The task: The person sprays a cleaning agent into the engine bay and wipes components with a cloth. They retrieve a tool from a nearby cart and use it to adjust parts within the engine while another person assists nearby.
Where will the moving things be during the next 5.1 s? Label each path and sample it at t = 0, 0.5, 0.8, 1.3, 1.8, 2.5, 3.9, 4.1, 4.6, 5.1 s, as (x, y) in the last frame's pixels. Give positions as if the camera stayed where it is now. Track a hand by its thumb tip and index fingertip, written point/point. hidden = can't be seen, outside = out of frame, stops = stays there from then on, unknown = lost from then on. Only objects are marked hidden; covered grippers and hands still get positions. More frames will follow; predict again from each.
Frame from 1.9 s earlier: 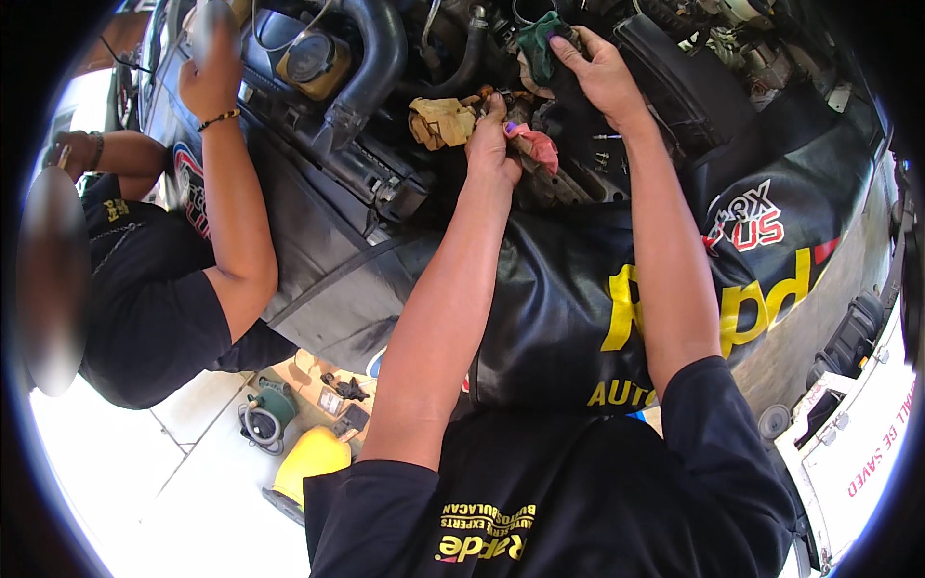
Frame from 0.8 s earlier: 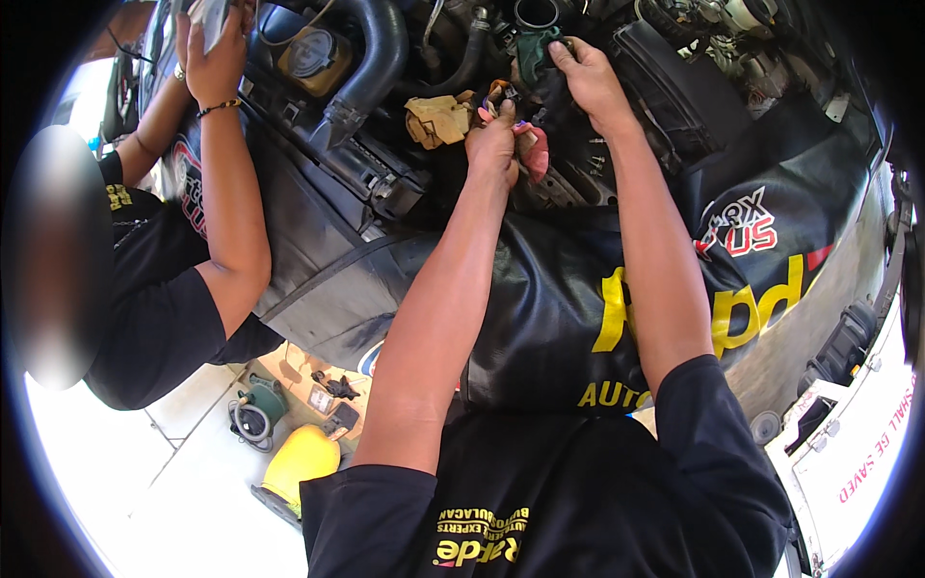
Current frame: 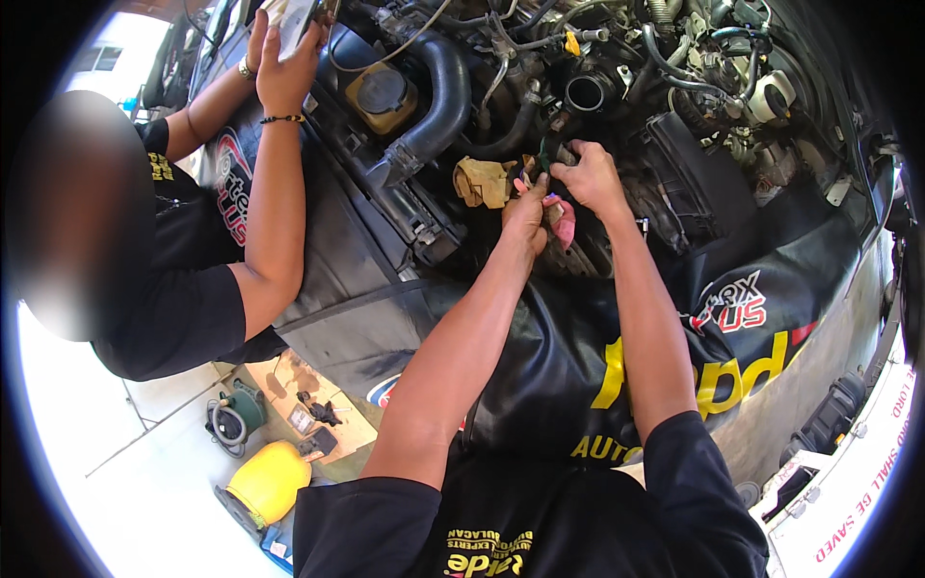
dark green cloth: (554, 155) (561, 145) (572, 137) (551, 156) (559, 142) (561, 139) (562, 147) (563, 147) (565, 145) (553, 171)
right hand: (555, 167)/(569, 147) (560, 151)/(562, 150) (580, 138)/(583, 132) (554, 168)/(561, 155) (561, 153)/(566, 144) (559, 146)/(567, 144) (558, 151)/(560, 134) (558, 156)/(559, 140) (569, 137)/(569, 130) (551, 162)/(557, 155)

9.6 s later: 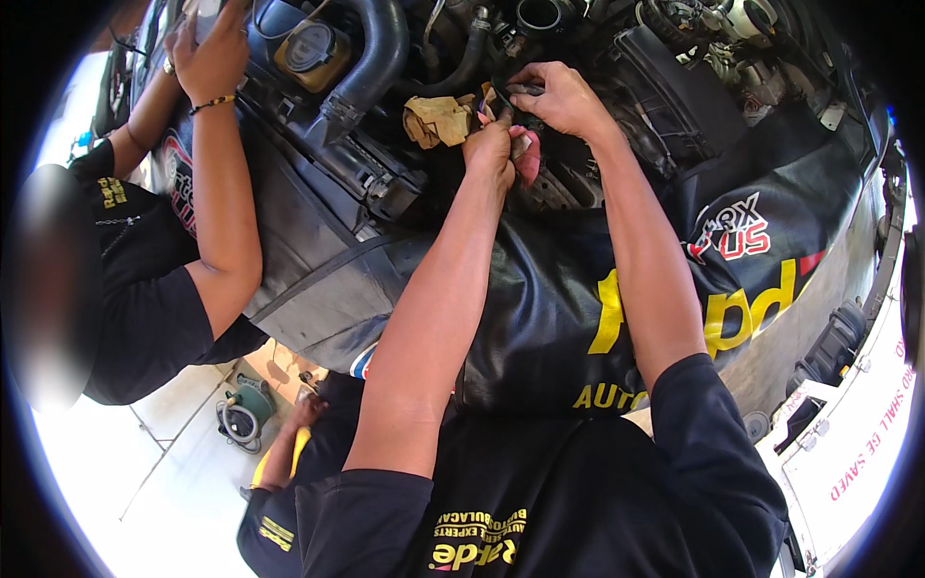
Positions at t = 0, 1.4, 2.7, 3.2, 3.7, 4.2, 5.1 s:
dark green cloth: (516, 94) (519, 89) (519, 89) (532, 72) (522, 84) (519, 89) (524, 72)
right hand: (517, 98)/(516, 83) (518, 74)/(517, 70) (518, 102)/(520, 73) (529, 57)/(534, 63) (516, 78)/(527, 78) (508, 95)/(520, 78) (524, 57)/(533, 62)

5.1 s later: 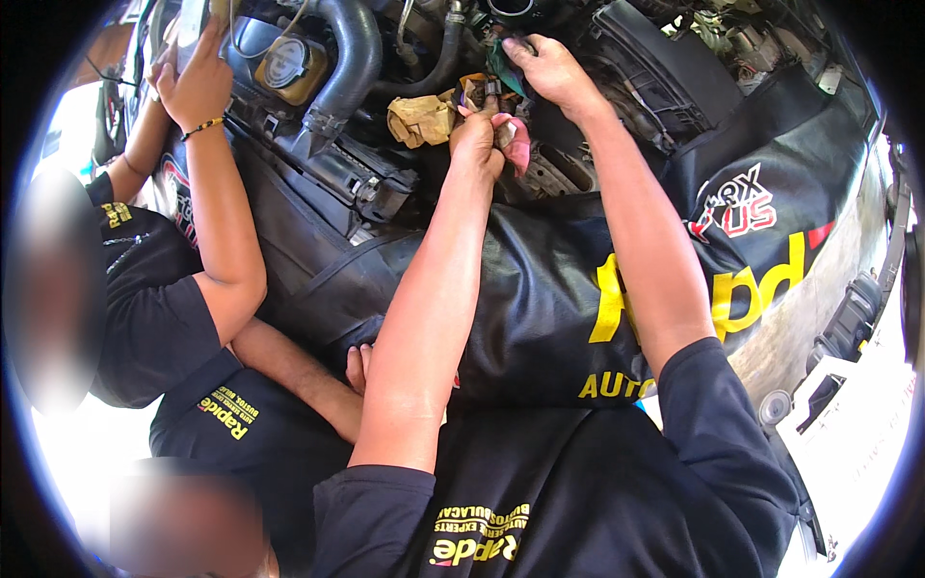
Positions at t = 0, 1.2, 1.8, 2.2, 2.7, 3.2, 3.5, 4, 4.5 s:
dark green cloth: (507, 61) (509, 64) (506, 72) (498, 83) (502, 64) (507, 83) (512, 70) (496, 79) (503, 64)
left hand: (490, 104)/(487, 101) (485, 94)/(485, 99) (486, 99)/(485, 99) (484, 97)/(481, 99) (485, 90)/(483, 94) (494, 92)/(488, 94) (504, 91)/(496, 95) (491, 95)/(491, 99) (489, 93)/(484, 98)
right hand: (504, 47)/(516, 50) (507, 49)/(511, 42) (492, 63)/(503, 50) (492, 82)/(498, 69) (502, 46)/(506, 46) (497, 84)/(500, 63) (500, 49)/(508, 48) (492, 85)/(496, 66) (506, 47)/(516, 54)

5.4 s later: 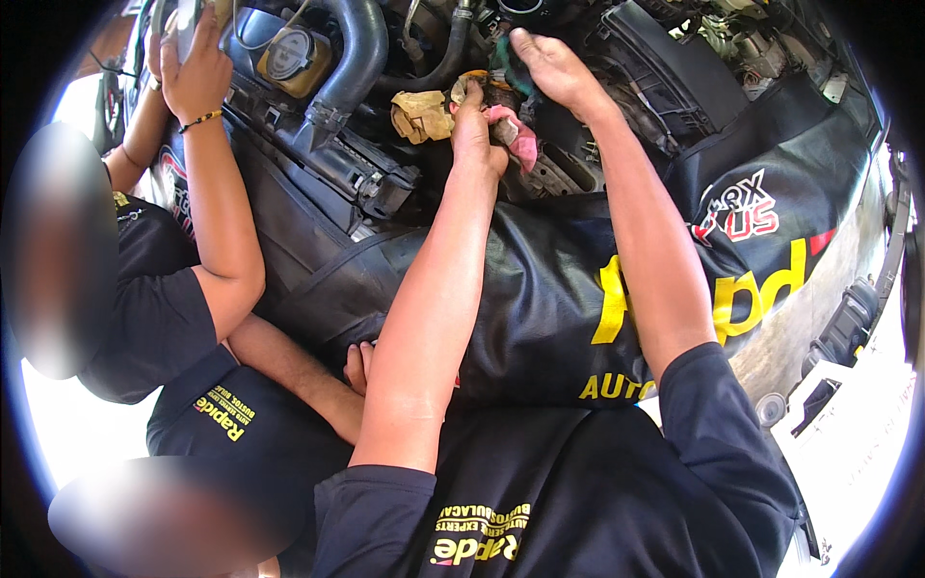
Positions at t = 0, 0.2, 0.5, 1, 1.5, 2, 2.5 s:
left hand: (470, 78)/(487, 89) (481, 80)/(478, 88) (492, 81)/(490, 87) (498, 85)/(492, 87) (492, 80)/(494, 94) (490, 77)/(491, 83) (477, 82)/(487, 87)
right hand: (503, 43)/(503, 57) (492, 70)/(503, 60) (509, 46)/(516, 52) (490, 72)/(503, 57) (541, 22)/(536, 49) (500, 57)/(515, 51) (498, 56)/(510, 51)

